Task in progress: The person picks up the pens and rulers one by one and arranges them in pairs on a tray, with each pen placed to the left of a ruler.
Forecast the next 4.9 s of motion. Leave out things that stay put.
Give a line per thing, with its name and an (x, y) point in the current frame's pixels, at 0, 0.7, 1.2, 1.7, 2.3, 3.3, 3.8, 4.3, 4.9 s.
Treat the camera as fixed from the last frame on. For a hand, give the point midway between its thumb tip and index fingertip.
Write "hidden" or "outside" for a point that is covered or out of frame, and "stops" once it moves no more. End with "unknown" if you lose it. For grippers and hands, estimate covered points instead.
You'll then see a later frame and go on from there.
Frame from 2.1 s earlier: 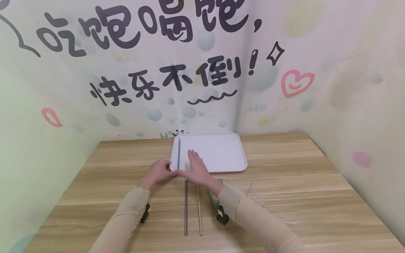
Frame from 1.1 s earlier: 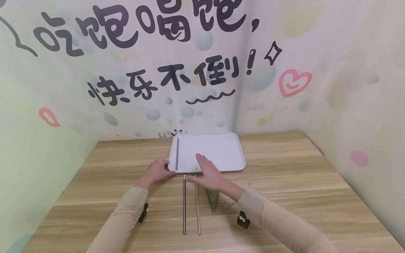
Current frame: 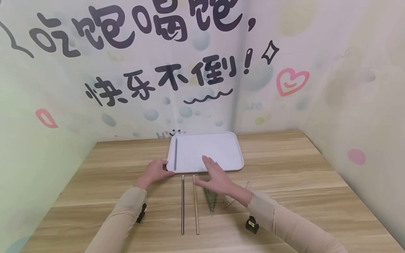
right hand: (198, 167) (204, 171) (210, 174) (213, 179) (212, 181) (211, 187) stops

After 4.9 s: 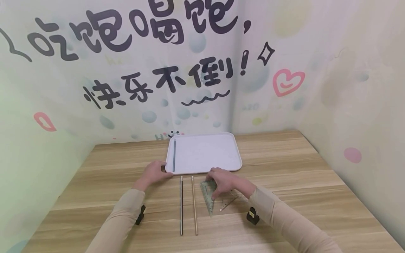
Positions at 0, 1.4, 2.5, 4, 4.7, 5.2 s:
right hand: (208, 189) (212, 183) (208, 193) (210, 188) (212, 183) (213, 181)

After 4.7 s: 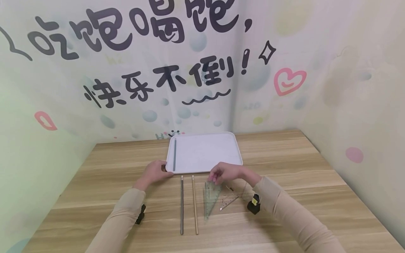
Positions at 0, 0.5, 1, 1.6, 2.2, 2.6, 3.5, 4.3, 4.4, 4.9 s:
blue-green transparent triangle ruler: (211, 195) (211, 192) (210, 186) (211, 173) (207, 162) (205, 160) (199, 158) (195, 154) (195, 153) (194, 151)
right hand: (212, 183) (213, 180) (213, 175) (213, 163) (210, 153) (208, 151) (202, 149) (198, 146) (197, 145) (196, 142)

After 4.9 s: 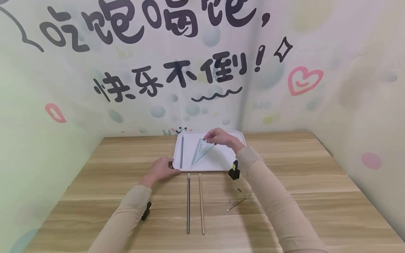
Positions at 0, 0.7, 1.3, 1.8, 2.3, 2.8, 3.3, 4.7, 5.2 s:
blue-green transparent triangle ruler: (202, 149) (199, 150) (197, 150) (196, 151) (194, 151) stops
right hand: (205, 140) (202, 140) (199, 141) (198, 142) (196, 142) (196, 143) (195, 142) (194, 129) (198, 133)

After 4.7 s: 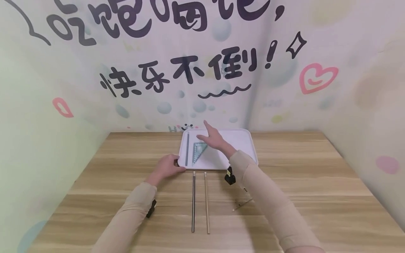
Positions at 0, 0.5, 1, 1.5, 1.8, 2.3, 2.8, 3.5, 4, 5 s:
right hand: (201, 127) (205, 131) (205, 142) (207, 150) (207, 154) (206, 160) (200, 174) (195, 200) (192, 215) (191, 218)

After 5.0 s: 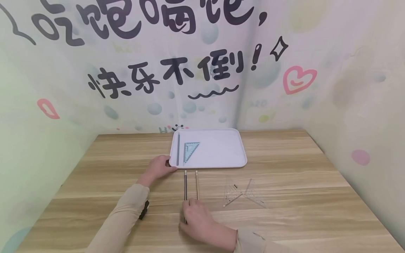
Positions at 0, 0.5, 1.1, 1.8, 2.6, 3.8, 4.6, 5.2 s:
black pencil: (185, 200) (185, 199) (185, 198) (185, 197) (184, 197) (182, 197) (191, 193) (196, 192)
right hand: (183, 215) (184, 215) (186, 218) (189, 215) (190, 216) (191, 218) (206, 211) (211, 205)

